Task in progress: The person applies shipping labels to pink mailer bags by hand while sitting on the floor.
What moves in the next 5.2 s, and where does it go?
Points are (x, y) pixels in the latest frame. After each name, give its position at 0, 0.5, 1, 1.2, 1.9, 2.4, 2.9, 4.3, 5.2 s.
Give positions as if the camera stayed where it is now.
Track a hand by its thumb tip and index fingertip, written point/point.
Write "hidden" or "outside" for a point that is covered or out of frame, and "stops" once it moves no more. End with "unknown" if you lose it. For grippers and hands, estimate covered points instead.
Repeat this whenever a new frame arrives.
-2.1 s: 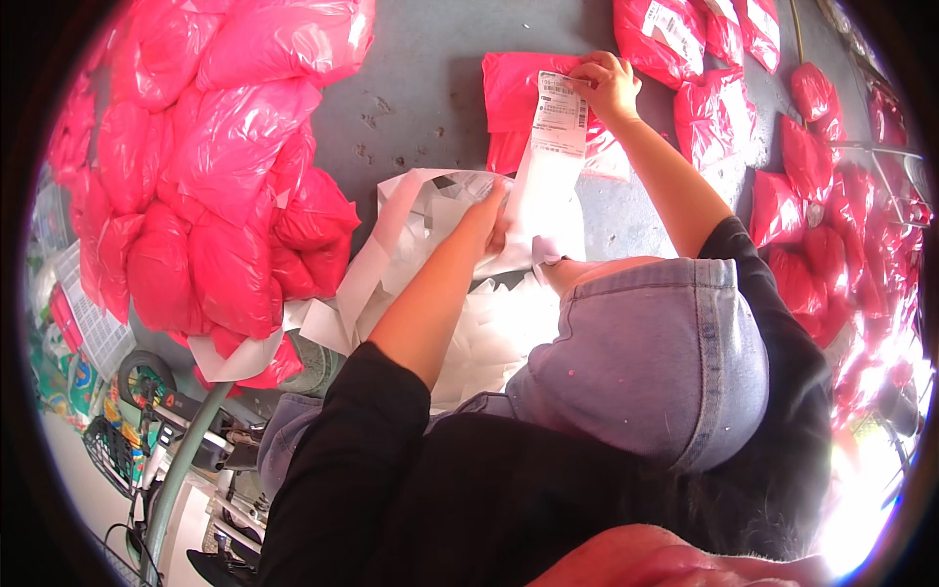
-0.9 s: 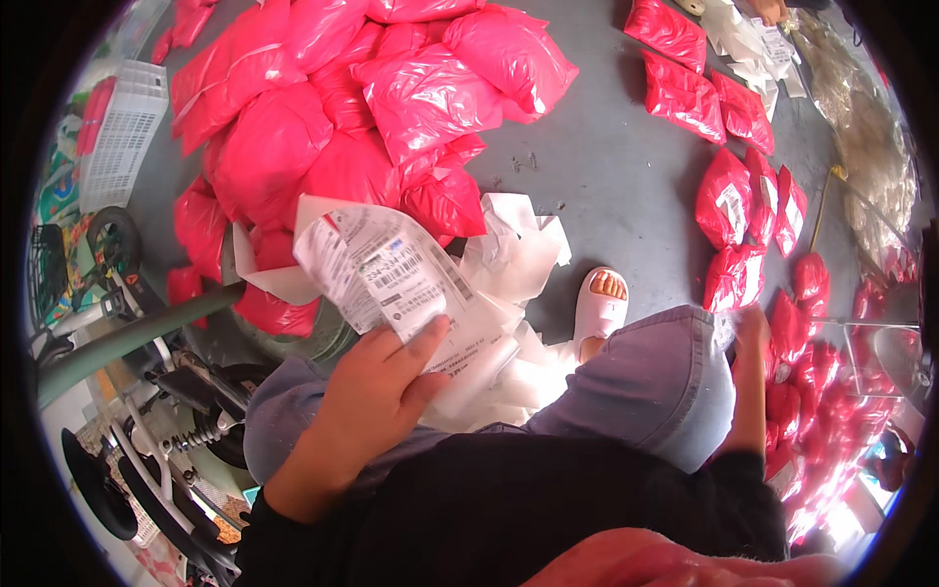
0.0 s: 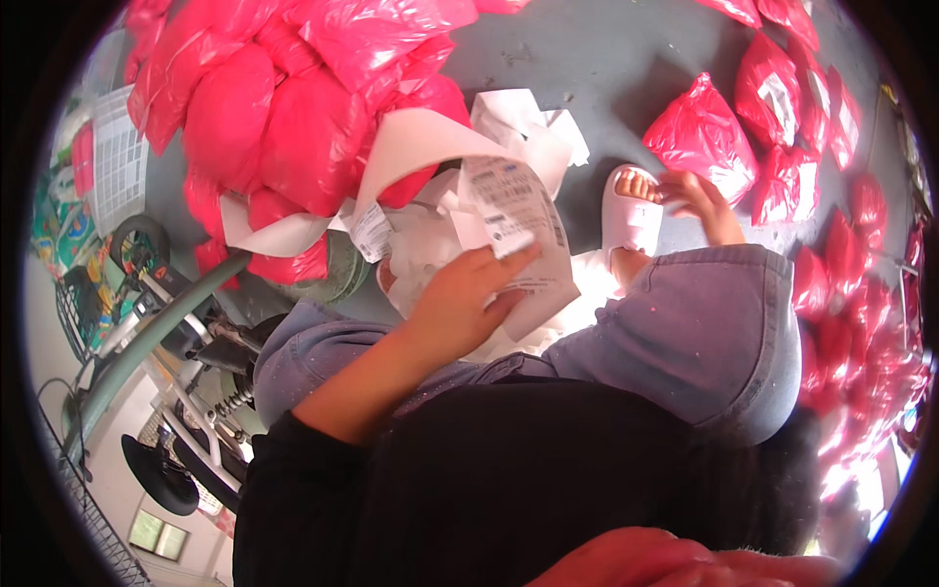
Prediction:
long white strip of shipping labels: (511, 227) (612, 200) (631, 148) (603, 164) (622, 175) (656, 209) (657, 220) (570, 174) (479, 341)
white shipping label: hidden hidden hidden hidden (624, 172) (669, 199) (700, 192) (720, 159) hidden
left hand: (517, 299)/(537, 245) (570, 194)/(563, 189) unknown
right hand: (687, 183)/(669, 180) (617, 143)/(602, 154) (636, 218)/(620, 212) (639, 213)/(618, 211) (654, 183)/(673, 164) (700, 173)/(702, 169) (732, 175)/(733, 175) (715, 146)/(754, 131) (784, 197)/(786, 193)

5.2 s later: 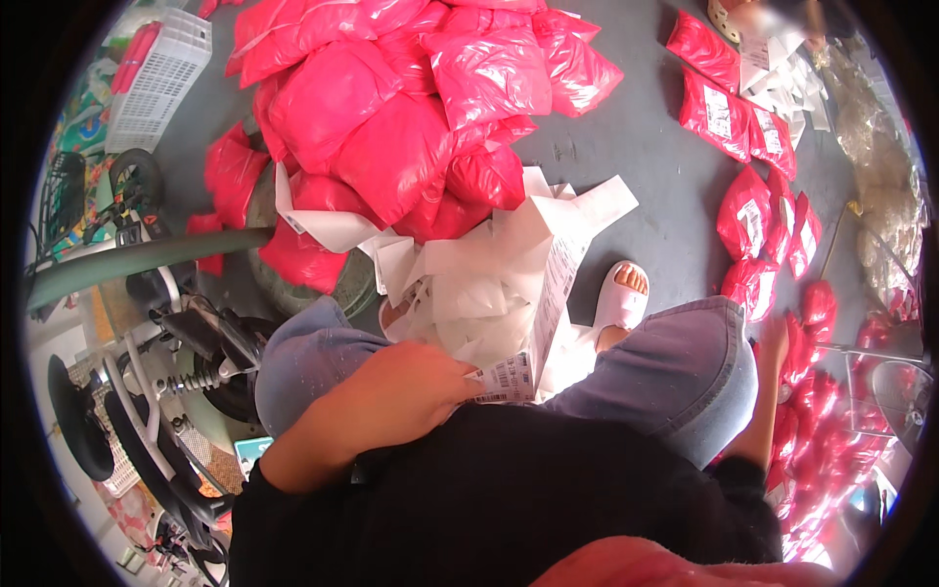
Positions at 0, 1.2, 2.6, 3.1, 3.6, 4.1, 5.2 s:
long white strip of shipping labels: (528, 352) (616, 262) (490, 243) (557, 324) (492, 352) (495, 251) (603, 276)
square pink mailer bag: (491, 73) (491, 73) (491, 73) (714, 294) hidden hidden hidden
wide pink mailer bag: (578, 76) (578, 76) (578, 76) (578, 76) (578, 76) (564, 93) (622, 214)
white shipping label: (506, 379) (619, 260) (685, 250) hidden hidden hidden hidden
white shipping label: hidden hidden (488, 243) (533, 354) (480, 373) (482, 269) (605, 272)
left hand: (447, 398)/(478, 390) (592, 268)/(598, 214) (497, 248)/(477, 260) (472, 383)/(521, 373) (426, 408)/(470, 399) (432, 297)/(473, 268) (594, 280)/(587, 220)
right hand: (736, 293)/(737, 291) (661, 251)/(652, 233) (672, 231)/(708, 225) (699, 317)/(700, 315) (718, 229)/(720, 225) (584, 95)/(592, 84) (634, 244)/(621, 244)

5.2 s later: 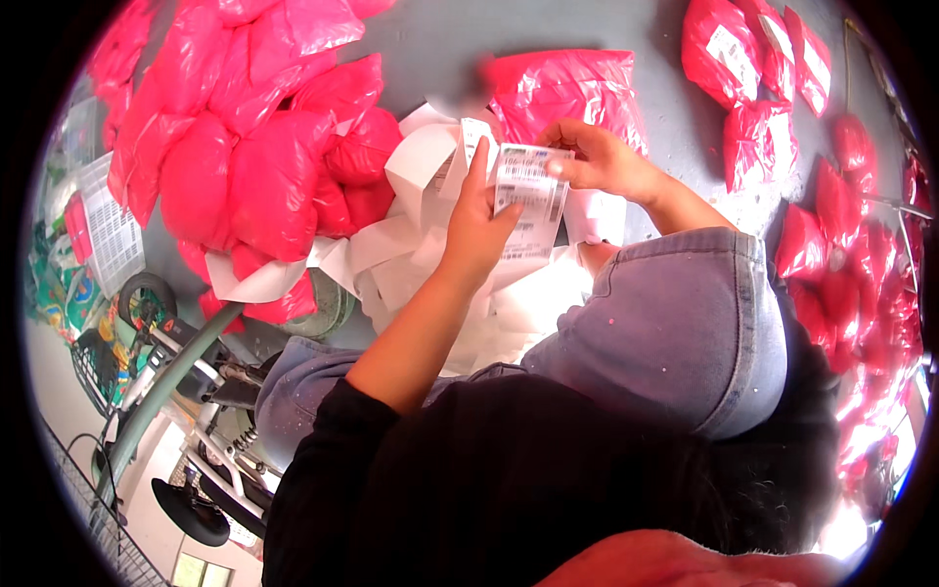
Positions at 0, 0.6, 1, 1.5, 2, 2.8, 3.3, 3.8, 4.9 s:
long white strip of shipping labels: (528, 205) (576, 197) (574, 217) (493, 281) (385, 386) (331, 365) (405, 312) (557, 180) (550, 201)
small pink mailer bag: (340, 91) (340, 91) (340, 91) (340, 91) (340, 91) (332, 107) (670, 118) (640, 86) (640, 86)
white shipping label: (530, 200) (578, 177) (580, 104) (566, 107) hidden hidden hidden hidden hidden
white shipping label: hidden hidden hidden (480, 293) (444, 309) (331, 360) (404, 309) (559, 176) (637, 97)
left hand: (520, 213)/(485, 145) (563, 148)/(572, 168) (564, 180)/(588, 200) (476, 342)/(450, 345) (388, 426)/(387, 412) (318, 413)/(328, 395) (365, 364)/(387, 338) (536, 190)/(546, 138) (510, 172)/(510, 205)
right hand: (549, 153)/(543, 153) (577, 129)/(577, 123) (581, 72)/(581, 65) (556, 92)/(563, 48) (737, 244)/(746, 241) (376, 87)/(379, 79) (708, 148)/(729, 126) (605, 86)/(602, 76) (652, 77)/(672, 67)

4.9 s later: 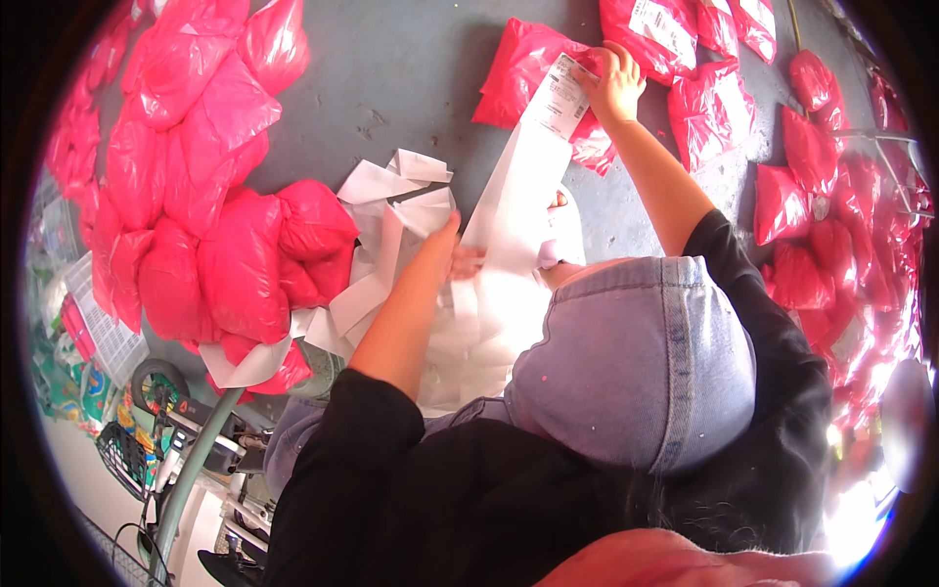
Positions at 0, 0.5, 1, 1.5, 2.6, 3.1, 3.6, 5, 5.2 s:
long white strip of shipping labels: (502, 227) (357, 348) (369, 436) (357, 416) (365, 356) (467, 219) (472, 204) (386, 306) (347, 371)
small pink mailer bag: (546, 94) (529, 101) (794, 167) hidden hidden hidden hidden hidden hidden
pink mailer bag: (315, 217) (315, 217) (315, 217) (320, 220) (543, 102) (537, 80) (542, 85) (543, 85) (553, 98)
white shipping label: hidden (355, 350) (379, 448) (366, 429) (365, 356) (468, 217) (474, 201) (570, 100) (571, 106)
left hand: (453, 212)/(465, 240) (347, 366)/(358, 349) (353, 465)/(372, 447) (342, 449)/(356, 431) (339, 385)/(339, 345) (456, 236)/(443, 173) (467, 197)/(451, 149) (372, 348)/(380, 336) (331, 413)/(345, 391)
right hand: (572, 72)/(590, 54) (552, 58)/(579, 40) (734, 129)/(735, 121) (331, 204)/(338, 183) (485, 86)/(486, 70) (524, 78)/(541, 33) (493, 156)/(497, 147) (537, 50)/(574, 16) (554, 66)/(586, 55)

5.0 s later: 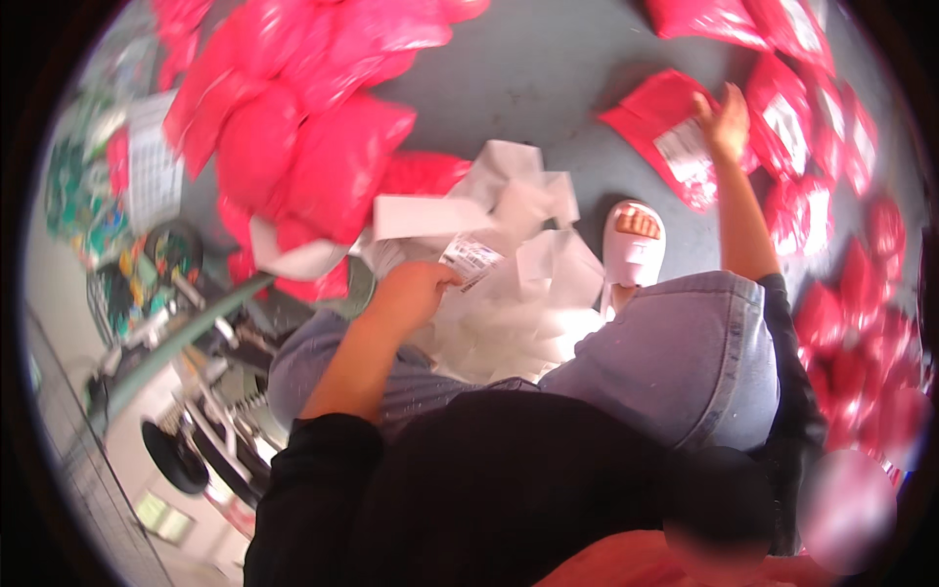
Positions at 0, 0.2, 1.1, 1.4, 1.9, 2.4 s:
long white strip of shipping labels: (469, 260) (427, 298) (316, 410) (247, 446) (279, 505) (291, 454)
large pink mailer bag: (345, 164) (345, 164) (339, 179) (359, 166) (397, 145) (305, 144)
left hand: (440, 292)/(451, 286) (388, 334)/(413, 318) (332, 441)/(332, 414) (230, 441)/(218, 423) (271, 505)/(268, 502) (291, 456)/(274, 435)
right hand: (677, 101)/(716, 87) (684, 120)/(711, 122) (292, 203)/(315, 198) (361, 214)/(339, 184) (355, 151)/(379, 135) (252, 243)/(234, 221)

